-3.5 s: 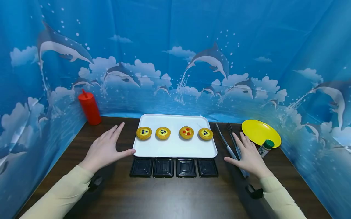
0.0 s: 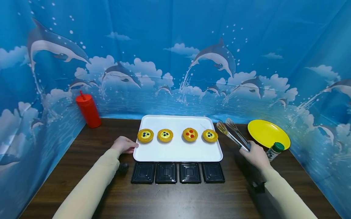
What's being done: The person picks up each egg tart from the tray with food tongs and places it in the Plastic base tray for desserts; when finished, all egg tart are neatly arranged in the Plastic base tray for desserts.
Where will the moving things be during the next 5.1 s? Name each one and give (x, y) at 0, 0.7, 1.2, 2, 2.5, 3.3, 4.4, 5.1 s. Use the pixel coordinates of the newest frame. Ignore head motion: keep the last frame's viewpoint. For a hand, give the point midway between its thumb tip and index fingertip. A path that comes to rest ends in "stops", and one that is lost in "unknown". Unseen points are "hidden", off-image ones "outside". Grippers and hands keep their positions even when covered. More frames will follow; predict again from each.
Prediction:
metal food tongs: (242, 142) (245, 148) (239, 151) (234, 148) (232, 148) (236, 149) (246, 174) (246, 184)
egg tart with blueberries: (210, 136) (210, 136) (210, 136) (210, 136) (209, 135) (212, 135) (214, 156) (214, 166)
right hand: (240, 147) (245, 152) (240, 156) (233, 152) (231, 151) (235, 152) (244, 177) (246, 187)

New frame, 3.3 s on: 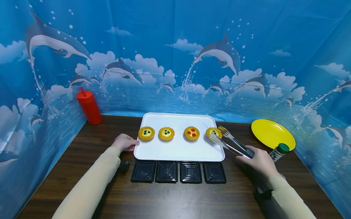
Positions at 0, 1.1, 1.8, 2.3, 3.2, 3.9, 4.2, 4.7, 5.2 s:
metal food tongs: (239, 149) (248, 175) (248, 185) (248, 187) (248, 188) (248, 186) (248, 187) (249, 185) (248, 182)
egg tart with blueberries: (214, 134) (216, 157) (216, 167) (215, 169) stops
right hand: (237, 153) (247, 178) (248, 189) (246, 191) (246, 191) (248, 191) (249, 191) (249, 188) (248, 186)

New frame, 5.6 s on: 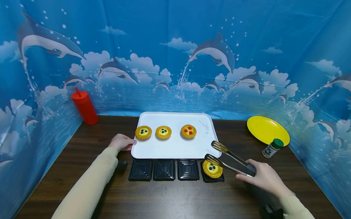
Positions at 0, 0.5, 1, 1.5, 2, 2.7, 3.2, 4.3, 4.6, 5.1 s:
metal food tongs: (237, 165) (228, 148) (222, 142) (217, 140) (212, 139) (210, 138) (213, 140) (223, 158) (223, 165) (222, 172)
egg tart with red berries: (189, 131) (189, 131) (189, 131) (189, 131) (189, 131) (186, 131) (190, 132) (192, 147) (191, 153) (190, 161)
right hand: (237, 170) (229, 153) (222, 147) (217, 144) (212, 142) (209, 140) (213, 143) (221, 161) (221, 168) (220, 175)

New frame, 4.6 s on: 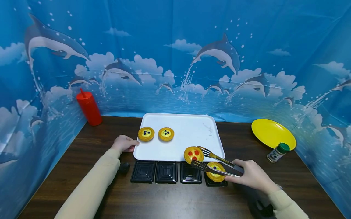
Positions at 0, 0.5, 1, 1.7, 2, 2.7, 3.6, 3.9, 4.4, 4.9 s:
metal food tongs: (226, 168) (225, 176) (224, 178) (224, 179) (225, 178) (227, 168) (216, 139) (210, 136) (198, 135) (194, 137)
egg tart with red berries: (194, 156) (192, 164) (191, 168) stops
right hand: (224, 172) (223, 179) (222, 182) (223, 181) (224, 180) (225, 172) (216, 143) (210, 139) (197, 138) (193, 138)

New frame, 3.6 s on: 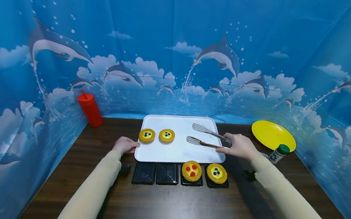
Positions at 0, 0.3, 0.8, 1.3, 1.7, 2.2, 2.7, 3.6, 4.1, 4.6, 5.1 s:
metal food tongs: (216, 141) (210, 137) (198, 136) (195, 138) (192, 138) (190, 137) (192, 136) (201, 149) (204, 160) (202, 168) (201, 171)
egg tart with blueberries: (167, 136) (167, 136) (167, 136) (167, 136) (167, 136) (166, 134) (168, 131) (171, 142) (172, 152) (169, 162) (167, 166)
right hand: (216, 144) (210, 140) (197, 139) (193, 140) (190, 140) (188, 139) (191, 138) (199, 153) (202, 164) (200, 171) (197, 174)

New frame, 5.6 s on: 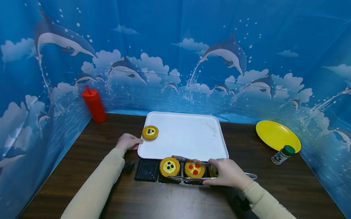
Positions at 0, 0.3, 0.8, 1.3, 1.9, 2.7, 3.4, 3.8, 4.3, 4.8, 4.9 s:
metal food tongs: (203, 171) (204, 171) (205, 170) (208, 167) (206, 151) (199, 133) (187, 132) (182, 133) (178, 134) stops
right hand: (201, 175) (201, 175) (202, 173) (206, 170) (205, 154) (197, 137) (185, 134) (179, 135) (175, 135) stops

